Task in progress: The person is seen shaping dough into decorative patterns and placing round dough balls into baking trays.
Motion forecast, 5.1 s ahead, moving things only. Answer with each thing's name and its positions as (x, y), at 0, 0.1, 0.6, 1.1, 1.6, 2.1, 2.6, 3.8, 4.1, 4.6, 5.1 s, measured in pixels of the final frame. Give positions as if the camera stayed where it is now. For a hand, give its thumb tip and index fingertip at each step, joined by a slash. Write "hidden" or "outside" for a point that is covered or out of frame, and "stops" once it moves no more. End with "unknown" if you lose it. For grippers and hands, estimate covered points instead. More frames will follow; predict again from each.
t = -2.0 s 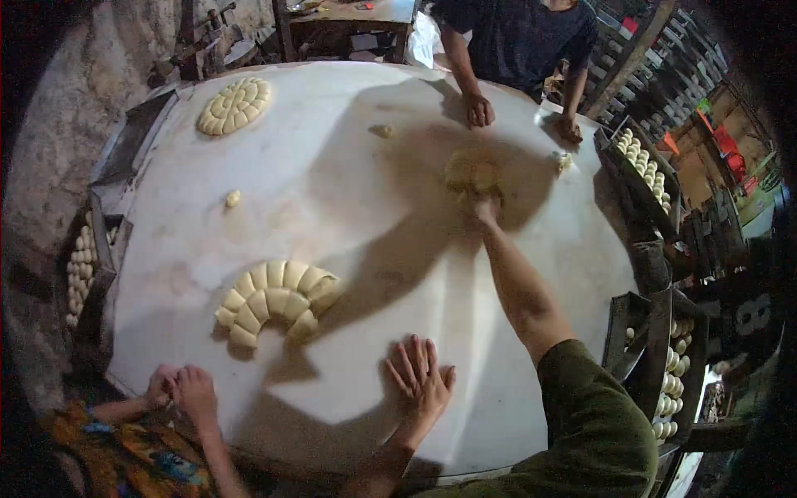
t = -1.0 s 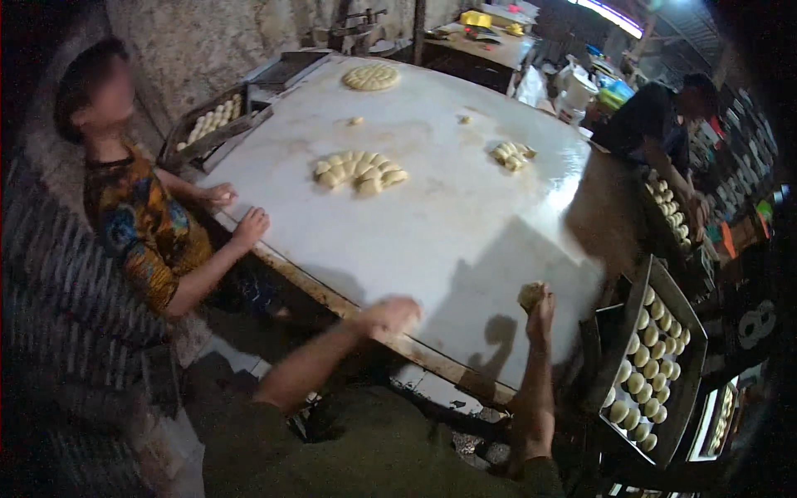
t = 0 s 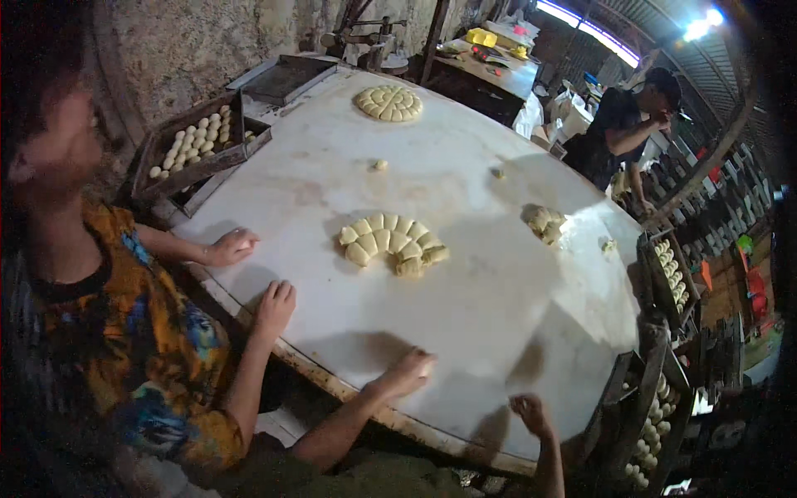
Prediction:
dough ball: (425, 369) (392, 352) (398, 360) hidden hidden hidden (408, 362) hidden hidden hidden hidden
dough ball: hidden hidden hidden hidden hidden hidden hidden hidden hidden (521, 292) (504, 414)
left hand: (426, 372)/(435, 351) (397, 352)/(398, 339) (411, 358)/(405, 349) (439, 334)/(431, 328) (450, 347)/(445, 342) (443, 337)/(437, 333) (434, 342)/(428, 338) (463, 343)/(458, 319) (432, 357)/(419, 328) (453, 347)/(433, 317) (504, 414)/(499, 410)
right hand: (515, 400)/(516, 396) (534, 406)/(539, 408) (510, 394)/(516, 390) (509, 380)/(517, 383) (495, 382)/(500, 374) (471, 379)/(476, 379) (672, 480)/(675, 474) (530, 416)/(525, 413) (548, 287)/(550, 289) (527, 274)/(530, 277) (516, 402)/(519, 406)

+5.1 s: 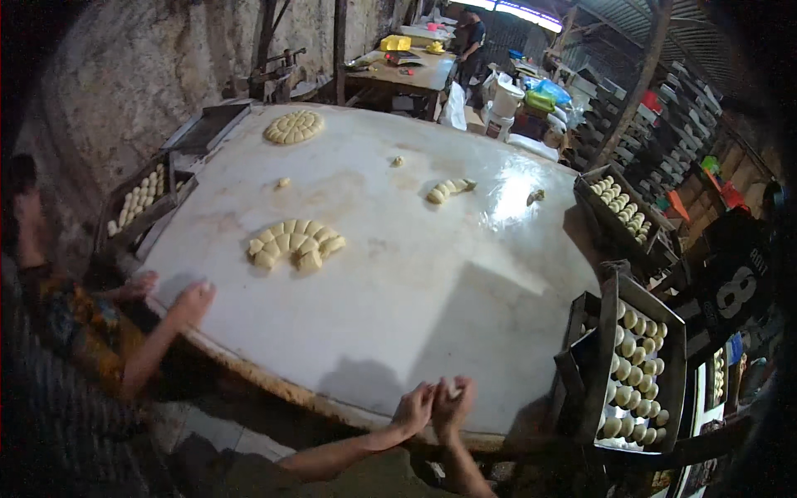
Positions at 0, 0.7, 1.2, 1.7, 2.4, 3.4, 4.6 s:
dough ball: (453, 390) hidden hidden hidden hidden (677, 418) hidden
dough ball: hidden hidden hidden hidden (327, 322) (396, 342) hidden
left hand: (437, 387)/(435, 384) (341, 315)/(333, 307) (358, 327)/(350, 318) (374, 328)/(368, 325) (344, 319)/(337, 318) (408, 330)/(409, 327) (390, 344)/(383, 319)
right hand: (449, 372)/(457, 376) (470, 352)/(472, 352) (435, 352)/(438, 351) (424, 355)/(429, 355) (436, 366)/(438, 367) (720, 391)/(727, 390) (466, 348)/(472, 342)

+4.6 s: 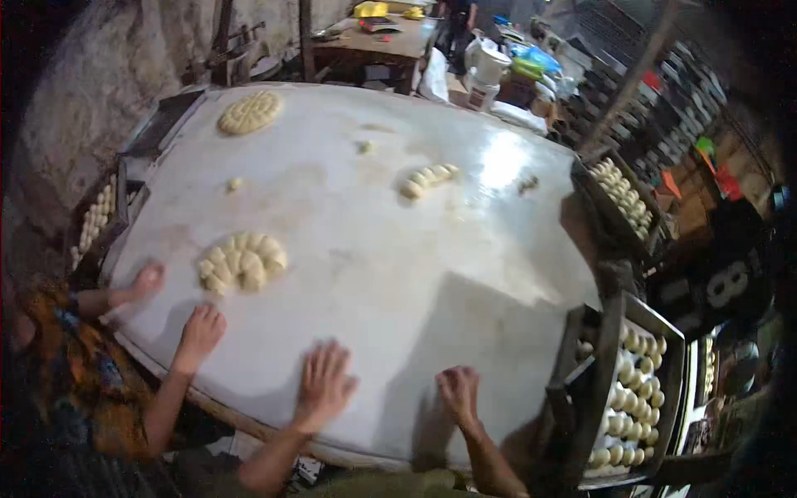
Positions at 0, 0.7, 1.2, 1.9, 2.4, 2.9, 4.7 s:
segmented dough portion: (427, 179) (431, 207) (437, 275) stops
dough ball: hidden hidden (444, 388) (422, 477) hidden hidden (720, 390)
left hand: (355, 374)/(345, 347) (381, 370)/(358, 343) (421, 368)/(428, 377) (398, 438)/(395, 443) (325, 382)/(308, 366) (340, 374)/(331, 369) (321, 366)/(314, 366)
right hand: (441, 373)/(446, 364) (420, 238)/(430, 235) (444, 403)/(446, 400) (434, 484)/(438, 474) (414, 383)/(421, 383) (403, 386)/(408, 379) (721, 387)/(732, 372)

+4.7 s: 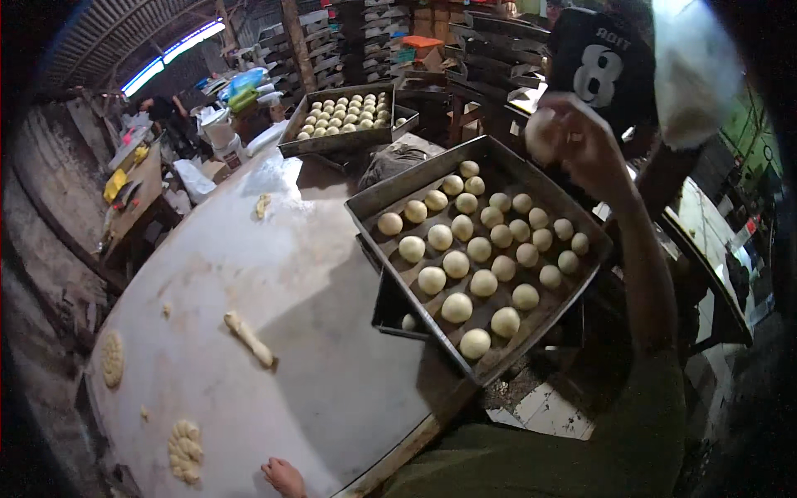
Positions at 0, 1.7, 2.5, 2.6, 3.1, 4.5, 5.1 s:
segmented dough portion: (250, 340) (263, 314) (345, 413) (340, 407) (232, 341) stops
dough ball: hidden hidden (393, 451) (404, 444) (407, 415) hidden hidden
left hand: (280, 458)/(278, 462) (317, 455)/(289, 446) (303, 422)/(304, 416) (282, 418)/(283, 412) (331, 422)/(347, 412) (264, 461)/(259, 464) (261, 464)/(256, 467)
right hand: (536, 132)/(534, 101) (265, 338)/(263, 312) (391, 462)/(387, 452) (403, 453)/(399, 444) (406, 425)/(400, 404) (357, 391)/(364, 389) (334, 402)/(339, 403)

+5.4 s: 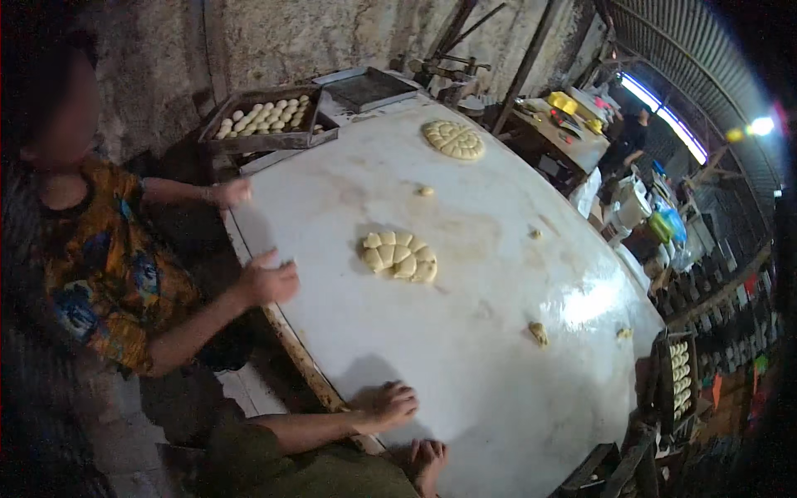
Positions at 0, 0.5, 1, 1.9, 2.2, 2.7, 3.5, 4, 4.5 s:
segmented dough portion: (538, 334) (538, 334) (538, 334) (538, 334) (538, 334) (538, 334) (538, 334) (538, 334) (549, 347)
left hand: (421, 404)/(417, 402) (410, 400)/(407, 394) (404, 376)/(400, 368) (435, 373)/(431, 364) (409, 378)/(405, 374) (409, 388)/(411, 383) unknown
right hand: (441, 442)/(439, 441) (440, 456)/(443, 457) (459, 458)/(460, 460) (464, 427)/(475, 423) (442, 443)/(446, 440) (426, 492)/(430, 482) unknown

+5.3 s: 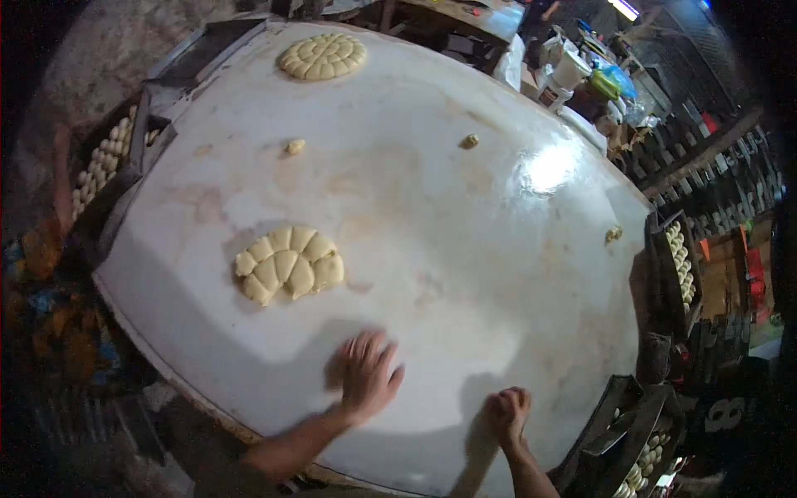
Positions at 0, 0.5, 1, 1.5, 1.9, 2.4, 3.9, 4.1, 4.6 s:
segmented dough portion: (496, 405) (471, 444) (446, 478) outside outside outside (437, 461) hidden hidden
small dough scrap: (471, 141) (469, 257) (454, 400) (415, 496) (409, 491) hidden hidden hidden hidden
dough ball: hidden hidden hidden hidden hidden (395, 455) (393, 373) (395, 387) (416, 397)
left hand: (399, 365)/(393, 341) (479, 143)/(473, 128) (454, 391)/(452, 385) (412, 490)/(407, 477) (413, 489)/(416, 475) (397, 452)/(399, 447) (393, 377)/(392, 368) (394, 387)/(392, 378) (418, 397)/(418, 389)
right hand: (491, 394)/(492, 386) (484, 393)/(505, 382) (485, 392)/(488, 384) (416, 486)/(413, 480) (424, 483)/(419, 474) outside (434, 453)/(444, 447) (436, 450)/(445, 442) (473, 438)/(477, 438)

